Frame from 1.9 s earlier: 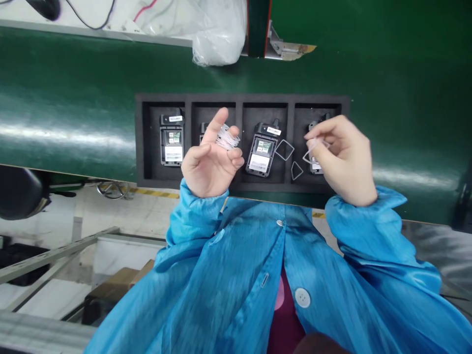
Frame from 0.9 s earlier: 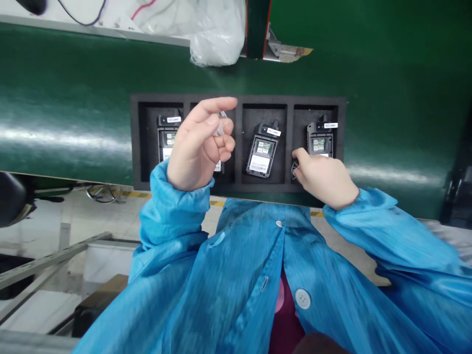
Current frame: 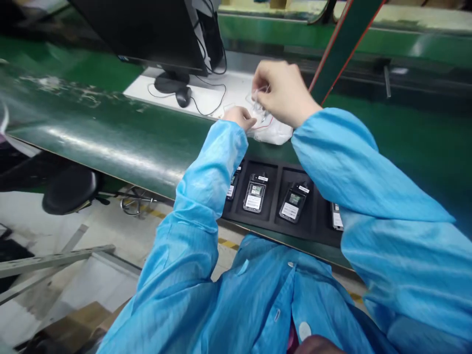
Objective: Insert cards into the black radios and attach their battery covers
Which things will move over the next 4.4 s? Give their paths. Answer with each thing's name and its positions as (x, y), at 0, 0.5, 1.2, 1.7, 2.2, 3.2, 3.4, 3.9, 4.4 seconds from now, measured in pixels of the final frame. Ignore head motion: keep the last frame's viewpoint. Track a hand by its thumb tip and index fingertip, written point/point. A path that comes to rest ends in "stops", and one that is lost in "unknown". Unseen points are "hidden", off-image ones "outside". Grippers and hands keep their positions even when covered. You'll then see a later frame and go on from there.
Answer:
bunch of translucent white gaskets: (221, 118) (247, 143) (295, 187) (275, 187) (272, 187) (334, 211) (343, 214) (347, 218) (338, 217)
clear plastic zip bag: (267, 120) (277, 111) stops
left hand: (255, 119)/(248, 119) (262, 95)/(261, 111) (272, 165)/(295, 180) (260, 173)/(276, 184) (257, 172)/(272, 183) (313, 189)/(319, 215) (324, 194)/(327, 220) (329, 199)/(326, 224) (333, 204)/(351, 199)
right hand: (265, 99)/(258, 97) (292, 101)/(290, 90) (311, 99)/(298, 96) (293, 98)/(287, 99) (287, 103)/(286, 103) (347, 207)/(338, 199) (350, 210)/(342, 207) (344, 217)/(347, 219) (358, 218)/(361, 221)

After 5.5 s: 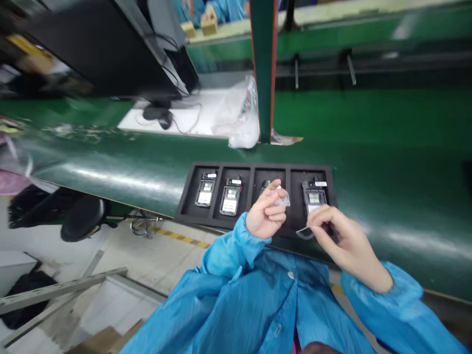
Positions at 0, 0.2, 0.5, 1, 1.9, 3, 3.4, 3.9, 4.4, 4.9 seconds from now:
bunch of translucent white gaskets: (282, 200) (275, 192) (291, 196) (295, 193) (308, 204) (311, 208) (309, 208) (311, 208) (311, 200) (313, 206)
thin white rectangular gasket: (304, 232) (316, 210) (319, 206) (323, 208) (330, 207) stops
left hand: (279, 193)/(278, 181) (276, 187)/(277, 175) (302, 197)/(313, 201) (327, 206)/(318, 213) (318, 229)/(330, 218) (320, 235)/(329, 212) (319, 236)/(327, 213) (321, 236)/(332, 212) (323, 228)/(328, 204) (322, 232)/(329, 211)
right hand: (312, 227)/(315, 228) (322, 214)/(318, 199) (330, 211)/(327, 204) (328, 210)/(328, 203) (339, 203)/(338, 206) (348, 206)/(349, 201) (349, 228)/(339, 217) (348, 228)/(341, 214) (340, 221)/(338, 204) (343, 223)/(342, 206)

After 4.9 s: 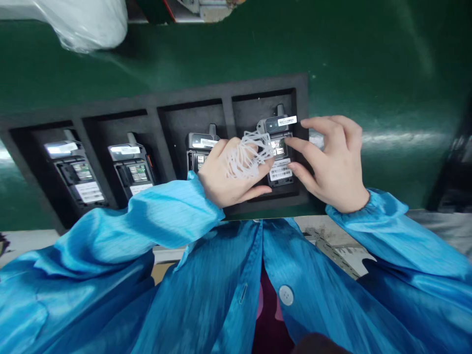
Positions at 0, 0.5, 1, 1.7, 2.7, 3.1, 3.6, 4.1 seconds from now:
bunch of translucent white gaskets: (249, 154) (215, 153) (173, 170) (103, 176) (71, 221) (105, 198) (5, 193) (155, 175)
thin white rectangular gasket: hidden hidden hidden hidden hidden hidden (47, 192) (173, 170)
left hand: (265, 189)/(271, 154) (235, 191)/(240, 155) (215, 207)/(225, 173) (101, 186)/(114, 122) (62, 226)/(58, 146) (98, 200)/(107, 150) outside (183, 215)/(195, 185)
right hand: (289, 169)/(287, 143) (250, 154)/(238, 137) (151, 140)/(170, 130) (146, 204)/(131, 170) (136, 202)/(150, 205) (124, 186)/(135, 198) (137, 175)/(143, 178) (206, 158)/(212, 160)

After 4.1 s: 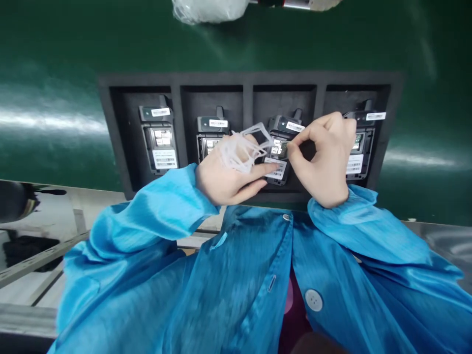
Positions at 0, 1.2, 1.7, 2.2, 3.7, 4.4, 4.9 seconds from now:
bunch of translucent white gaskets: (243, 148) (243, 148) (243, 149) (244, 151) (245, 181) (263, 182) (243, 182)
left hand: (262, 189)/(275, 165) (265, 185)/(274, 154) (267, 185)/(272, 152) (265, 185)/(272, 153) (267, 216)/(285, 193) (243, 191)/(243, 208) (222, 167)/(255, 171)
right hand: (293, 144)/(297, 147) (299, 174)/(288, 161) (300, 172)/(289, 157) (300, 172)/(287, 158) (292, 198)/(298, 189) (295, 176)/(292, 168) (272, 204)/(272, 204)

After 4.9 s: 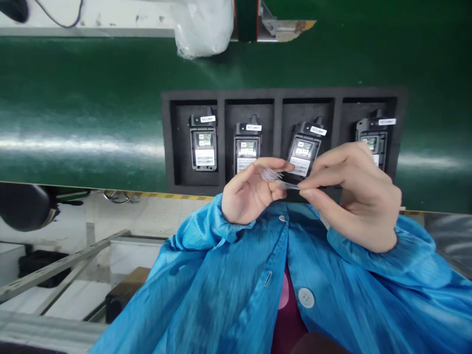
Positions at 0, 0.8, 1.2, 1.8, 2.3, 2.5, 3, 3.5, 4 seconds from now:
bunch of translucent white gaskets: (271, 176) (208, 164) (221, 162) (219, 165) (217, 163) (216, 164) (216, 154) (215, 153) (217, 160)
thin white rectangular gasket: (290, 184) (252, 148) stops
left hand: (254, 164)/(281, 166) (240, 180)/(246, 155) (248, 178)/(250, 156) (248, 181)/(251, 156) (247, 181)/(248, 156) (246, 181)/(247, 156) (247, 172)/(245, 144) (246, 173)/(245, 144) (246, 178)/(246, 152)
right hand: (305, 187)/(305, 188) (257, 142)/(261, 145) (260, 143)/(263, 147) (266, 146)/(264, 134) (273, 167)/(260, 159) (272, 166)/(260, 157) (271, 159)/(260, 143) (271, 159)/(255, 145) (273, 165)/(260, 154)

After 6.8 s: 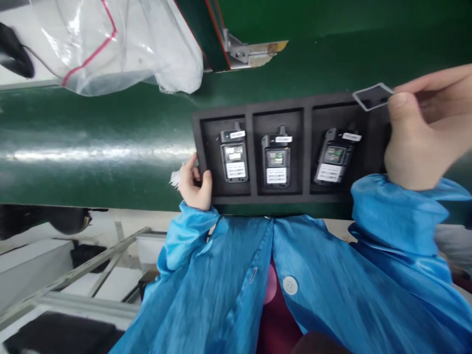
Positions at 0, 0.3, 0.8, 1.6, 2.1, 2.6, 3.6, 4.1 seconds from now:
bunch of translucent white gaskets: (177, 179) (166, 179) (184, 166) (194, 163) (195, 162) (195, 163) (197, 154) (196, 153)
thin white rectangular gasket: (336, 154) (328, 155) (324, 153) stops
thin white rectangular gasket: (373, 96) (276, 152) (218, 149) (222, 149) stops
left hand: (210, 171)/(195, 154) (204, 173)/(204, 159) (204, 174)/(213, 162) (208, 168)/(218, 156) (209, 169)/(218, 155) (212, 170)/(219, 156) (219, 164)/(221, 144) (221, 165)/(221, 143)
right hand: (391, 98)/(391, 91) (290, 152)/(291, 153) (224, 144)/(226, 146) (224, 141)/(232, 143) (237, 158)/(228, 155) (241, 163)/(229, 155) (235, 157)/(231, 142) (237, 160)/(231, 143)

